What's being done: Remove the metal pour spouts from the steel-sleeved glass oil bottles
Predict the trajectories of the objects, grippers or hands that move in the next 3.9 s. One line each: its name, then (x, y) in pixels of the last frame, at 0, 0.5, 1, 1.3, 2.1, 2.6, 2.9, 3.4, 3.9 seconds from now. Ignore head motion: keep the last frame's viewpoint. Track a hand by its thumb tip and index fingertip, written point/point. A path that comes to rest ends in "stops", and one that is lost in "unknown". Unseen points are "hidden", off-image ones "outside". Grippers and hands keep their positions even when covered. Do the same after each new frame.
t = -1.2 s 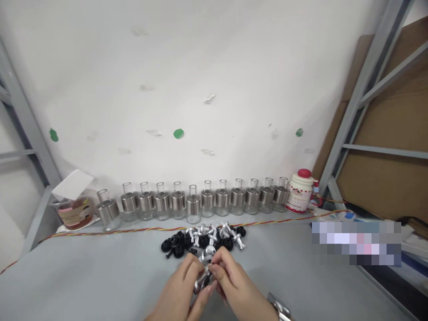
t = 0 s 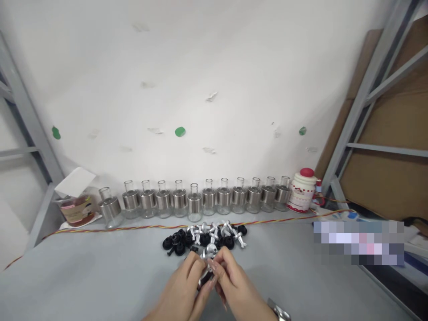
left hand: (211, 280)/(214, 274) (210, 278)/(210, 272) (211, 280)/(213, 272) (211, 282)/(212, 273) (210, 279)/(210, 278) (211, 279)/(210, 278) (209, 282)/(212, 277) (209, 282)/(212, 280) (216, 291)/(214, 269)

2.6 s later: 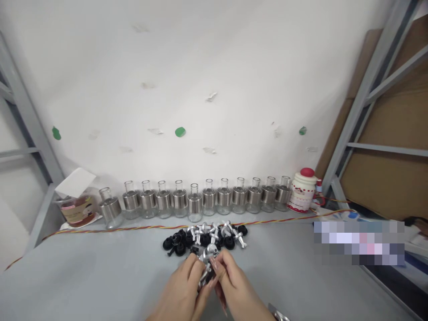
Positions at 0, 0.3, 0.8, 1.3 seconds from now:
left hand: (211, 279)/(210, 278) (209, 283)/(212, 277) (209, 282)/(213, 281) (217, 292)/(214, 270)

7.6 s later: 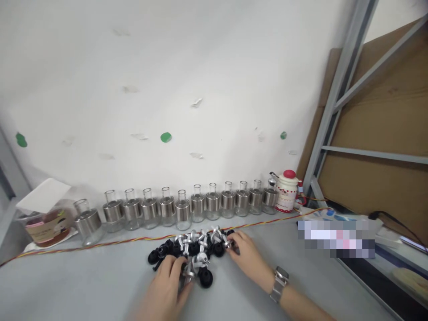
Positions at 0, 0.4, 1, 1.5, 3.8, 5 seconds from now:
silver metal pour spout body: (231, 245) (224, 253) (218, 262) (206, 279) (200, 292) (196, 304)
black round spout stopper: (206, 277) (206, 277) (203, 286) (196, 268) (193, 287) (190, 298)
left hand: (187, 279)/(188, 265) (197, 293)/(206, 273) (198, 286)/(208, 272) (193, 264)/(193, 262) (192, 279)/(195, 264) (189, 301)/(193, 276)
right hand: (232, 247)/(227, 242) (223, 250)/(225, 236) (219, 255)/(215, 259) (209, 286)/(205, 296) (207, 311)/(202, 299) (202, 308)/(200, 296)

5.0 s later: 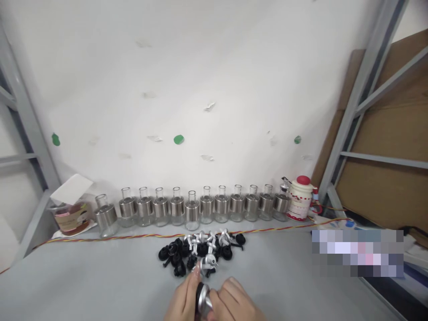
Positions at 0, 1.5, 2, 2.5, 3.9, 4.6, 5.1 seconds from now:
silver metal pour spout body: (206, 301) (206, 284) (204, 294) (205, 300) (222, 295) (221, 294) (197, 263)
black round spout stopper: (199, 297) hidden hidden hidden (214, 297) hidden hidden
left hand: (198, 299)/(202, 276) (201, 267)/(208, 265) (210, 291)/(207, 273) (200, 294)/(203, 277) (210, 275)/(219, 284) (227, 298)/(223, 304) (205, 264)/(204, 259)
right hand: (212, 306)/(209, 295) (209, 286)/(204, 290) (213, 295)/(207, 292) (216, 298)/(206, 311) (214, 275)/(232, 301) (218, 263)/(220, 289) (233, 248)/(227, 244)

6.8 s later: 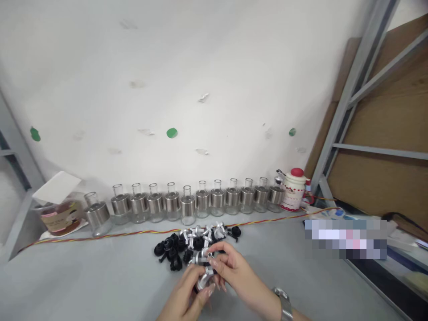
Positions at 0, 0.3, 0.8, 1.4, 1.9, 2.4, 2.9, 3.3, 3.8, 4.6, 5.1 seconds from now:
silver metal pour spout body: (204, 279) (204, 278) (193, 274) (190, 268) (194, 277) (192, 273) (198, 285) (199, 290) (199, 289) (201, 297) (200, 300)
small black flip lid: hidden hidden (231, 229) (219, 247) (206, 269) (211, 269) (213, 270) (209, 284) (205, 287) (208, 294) (205, 297)
left hand: (211, 286)/(218, 282) (207, 286)/(213, 274) (209, 276)/(200, 278) (200, 265)/(200, 266) (208, 270)/(204, 282) (206, 269)/(202, 277) (216, 291)/(204, 282) (211, 288)/(207, 290) (208, 287)/(206, 287) (208, 300)/(206, 291) (214, 298)/(206, 297)
right hand: (211, 258)/(210, 256) (211, 258)/(208, 261) (231, 232)/(232, 234) (234, 239)/(237, 242) (210, 277)/(199, 282) (216, 252)/(212, 263) (219, 256)/(220, 270) (213, 266)/(216, 281) (210, 275)/(216, 283) (208, 279)/(216, 296) (212, 287)/(215, 288)

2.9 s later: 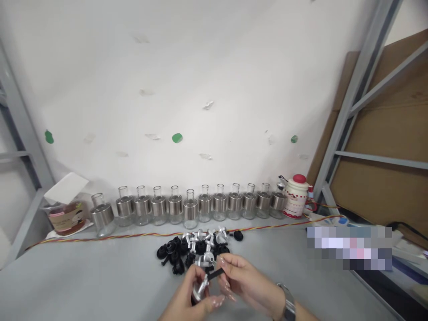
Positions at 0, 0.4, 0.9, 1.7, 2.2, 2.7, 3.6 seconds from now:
silver metal pour spout body: (201, 289) (202, 294) (202, 293) (203, 301) (203, 303) (203, 303) (204, 289)
small black flip lid: (216, 274) (211, 288) (208, 292) (210, 298) (208, 301) (208, 299) (209, 274)
left hand: (219, 295)/(206, 286) (214, 292)/(209, 294) (211, 291)/(209, 291) (210, 304)/(209, 296) (216, 302)/(208, 301) (215, 299)/(206, 303) (201, 297)/(209, 277)
right hand: (222, 260)/(222, 274) (216, 270)/(219, 286) (213, 278)/(218, 287) (211, 282)/(218, 300) (215, 291)/(217, 292) (214, 284)/(217, 278) (208, 279)/(215, 290)

